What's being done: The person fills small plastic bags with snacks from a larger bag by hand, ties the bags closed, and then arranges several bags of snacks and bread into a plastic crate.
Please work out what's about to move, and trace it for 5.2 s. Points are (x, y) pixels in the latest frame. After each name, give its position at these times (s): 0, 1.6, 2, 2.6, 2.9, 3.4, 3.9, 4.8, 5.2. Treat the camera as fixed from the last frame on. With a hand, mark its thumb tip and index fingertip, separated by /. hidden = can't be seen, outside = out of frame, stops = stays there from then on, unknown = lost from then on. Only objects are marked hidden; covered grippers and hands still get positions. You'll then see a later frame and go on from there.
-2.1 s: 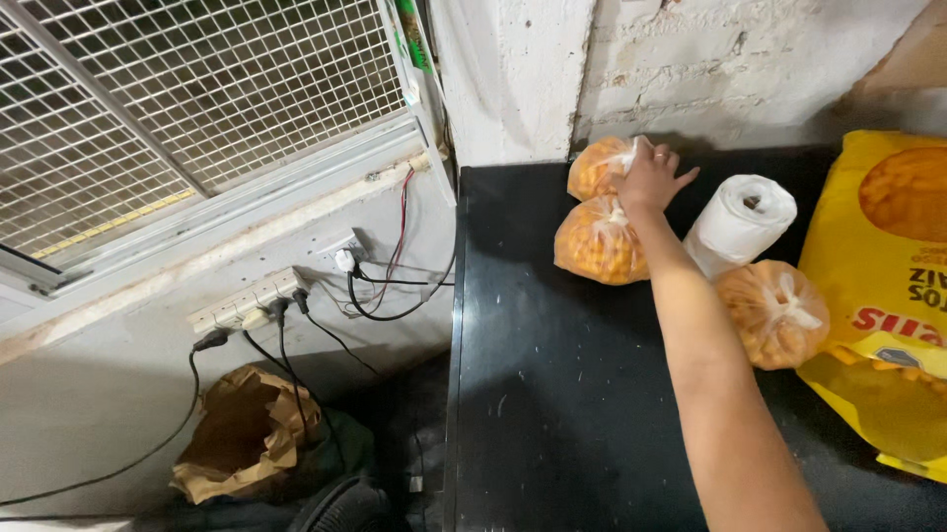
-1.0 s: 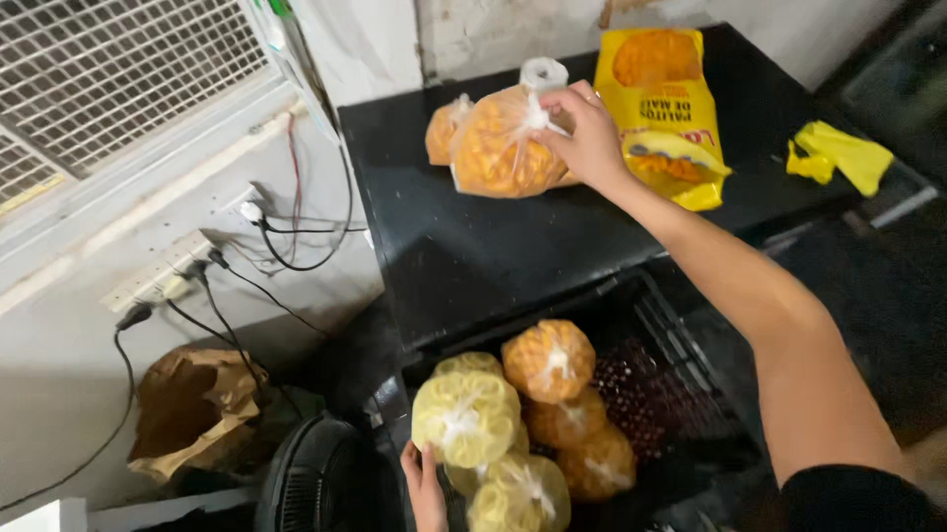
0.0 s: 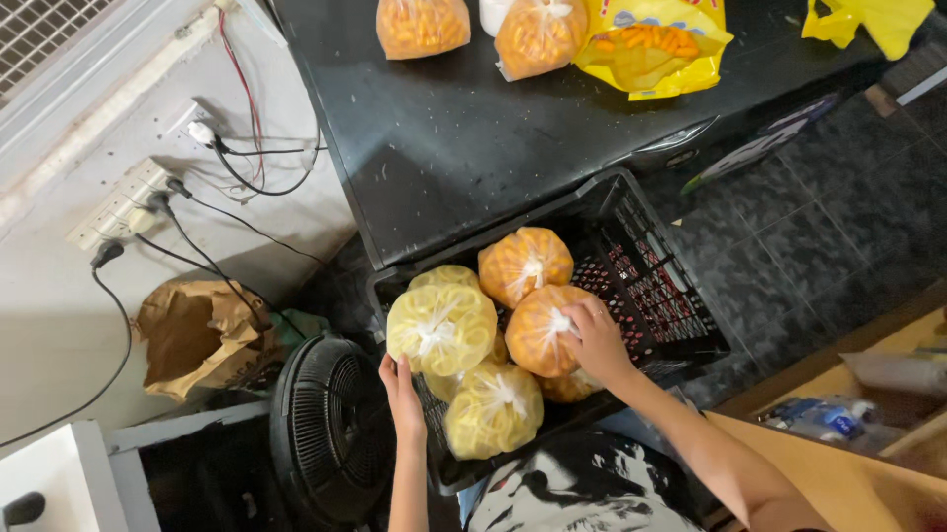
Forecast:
small tied bag of orange snacks: (540, 35) (536, 26) (531, 34) (533, 117) (574, 250) (605, 394) (586, 397) (572, 396) (570, 396)
black plastic crate: (547, 325) hidden hidden (539, 303) (541, 332) (540, 332) (532, 333) stops
right hand: (564, 338)/(567, 323) (550, 39)/(563, 5) (529, 41)/(541, 5) (535, 136)/(544, 102) (608, 262)/(609, 232) (597, 384)/(596, 363) (572, 398)/(585, 376) (559, 424)/(581, 414) (567, 420)/(585, 394)

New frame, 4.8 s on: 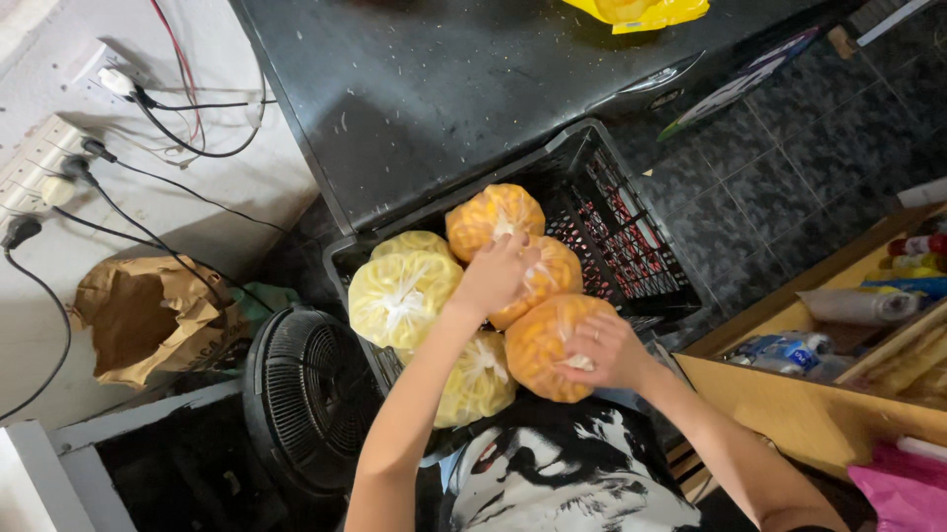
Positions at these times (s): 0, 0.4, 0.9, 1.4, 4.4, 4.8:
small tied bag of orange snacks: (539, 278) (534, 281) (533, 266) (516, 286) stops
small tied bag of orange snacks: hidden hidden hidden hidden (418, 72) (505, 231)
left hand: (527, 302)/(538, 268) (520, 318)/(529, 272) (537, 305)/(538, 271) (492, 399)/(488, 372) (423, 380)/(415, 370) (363, 370)/(343, 363)
right hand: (550, 377)/(572, 365) (557, 372)/(575, 344) (530, 318)/(539, 297) (547, 362)/(549, 311) (454, 109)/(428, 95) (531, 280)/(517, 262)

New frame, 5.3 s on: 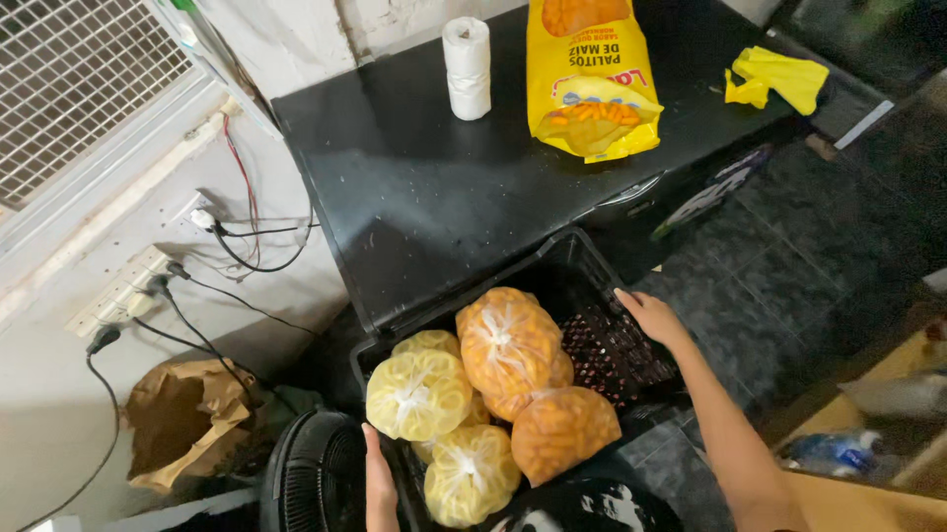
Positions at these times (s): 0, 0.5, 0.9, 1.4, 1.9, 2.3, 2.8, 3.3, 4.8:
small tied bag of orange snacks: (564, 433) (600, 461) outside (746, 527) (862, 430) (934, 328) outside (907, 150) (729, 177)
small tied bag of orange snacks: (511, 347) (547, 355) (649, 410) (726, 418) (842, 349) (928, 261) outside (879, 116) (704, 168)
black plastic crate: (525, 381) (559, 399) (661, 462) (742, 454) (848, 372) (926, 288) outside (882, 138) (709, 182)
left hand: (368, 430)/(385, 418) (406, 432)/(431, 415) (499, 413)/(516, 415) (583, 377)/(581, 374) (694, 297)/(692, 310) (804, 205)/(792, 216) (838, 133)/(814, 149) (793, 103)/(774, 132) (690, 176)/(677, 181)
right hand: (618, 299)/(623, 308) (678, 348)/(693, 341) (804, 462)/(823, 463) (908, 502)/(905, 491) outside outside outside outside (767, 167)/(777, 171)

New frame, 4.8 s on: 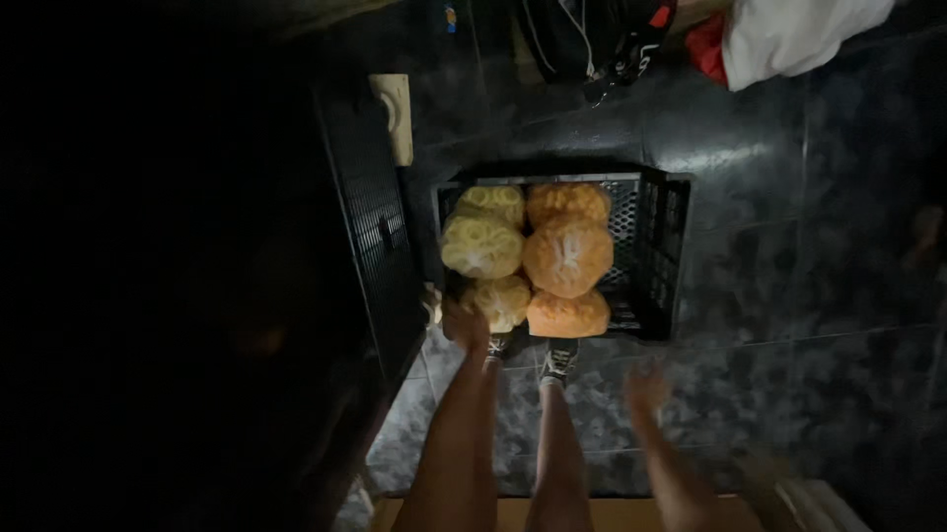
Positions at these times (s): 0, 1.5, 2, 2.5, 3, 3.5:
left hand: (469, 293)/(438, 291) outside outside outside outside outside
right hand: (630, 357)/(656, 363) outside outside outside outside outside

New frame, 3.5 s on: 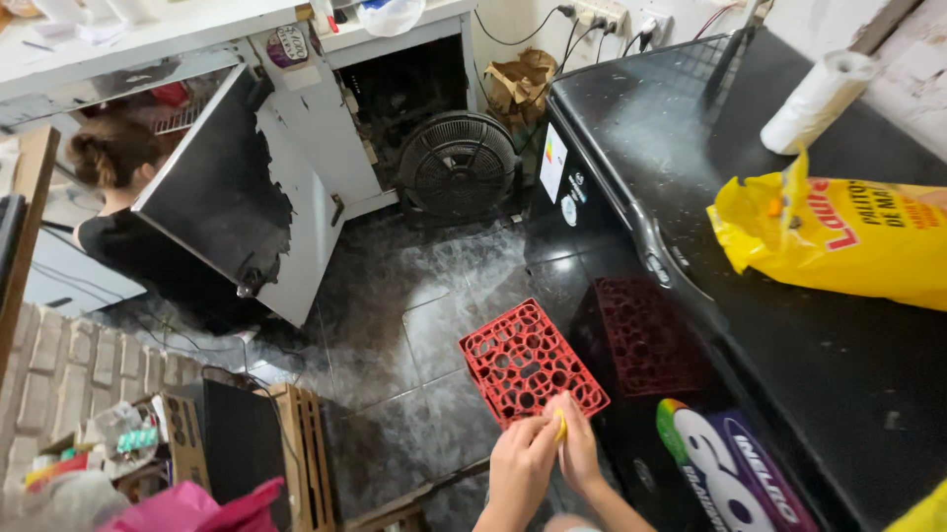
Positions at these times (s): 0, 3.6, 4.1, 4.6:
left hand: (561, 441)/(563, 428) (486, 143)/(495, 144) (549, 175)/(554, 180) (525, 224)/(529, 226)

